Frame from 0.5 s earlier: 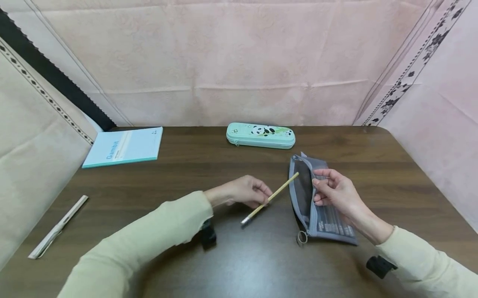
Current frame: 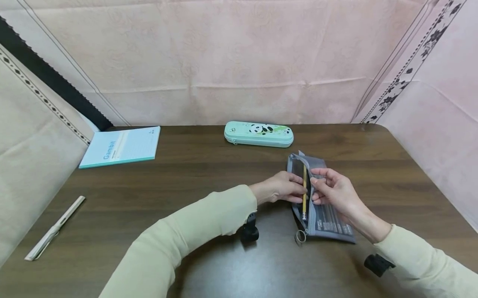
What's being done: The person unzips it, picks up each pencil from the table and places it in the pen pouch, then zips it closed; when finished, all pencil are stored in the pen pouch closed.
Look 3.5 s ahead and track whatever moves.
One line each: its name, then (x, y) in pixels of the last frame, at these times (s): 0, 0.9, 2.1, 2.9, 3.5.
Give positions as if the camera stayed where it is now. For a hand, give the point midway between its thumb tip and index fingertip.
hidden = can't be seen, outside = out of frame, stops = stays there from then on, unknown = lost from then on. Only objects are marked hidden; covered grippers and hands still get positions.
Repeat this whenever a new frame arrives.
gray mesh pen pouch: (321, 203) (315, 206) (268, 180) (262, 173) (262, 174)
left hand: (305, 188) (272, 164) (230, 170) (222, 161) (298, 209)
right hand: (309, 175) (301, 191) (309, 187) (299, 179) (299, 180)

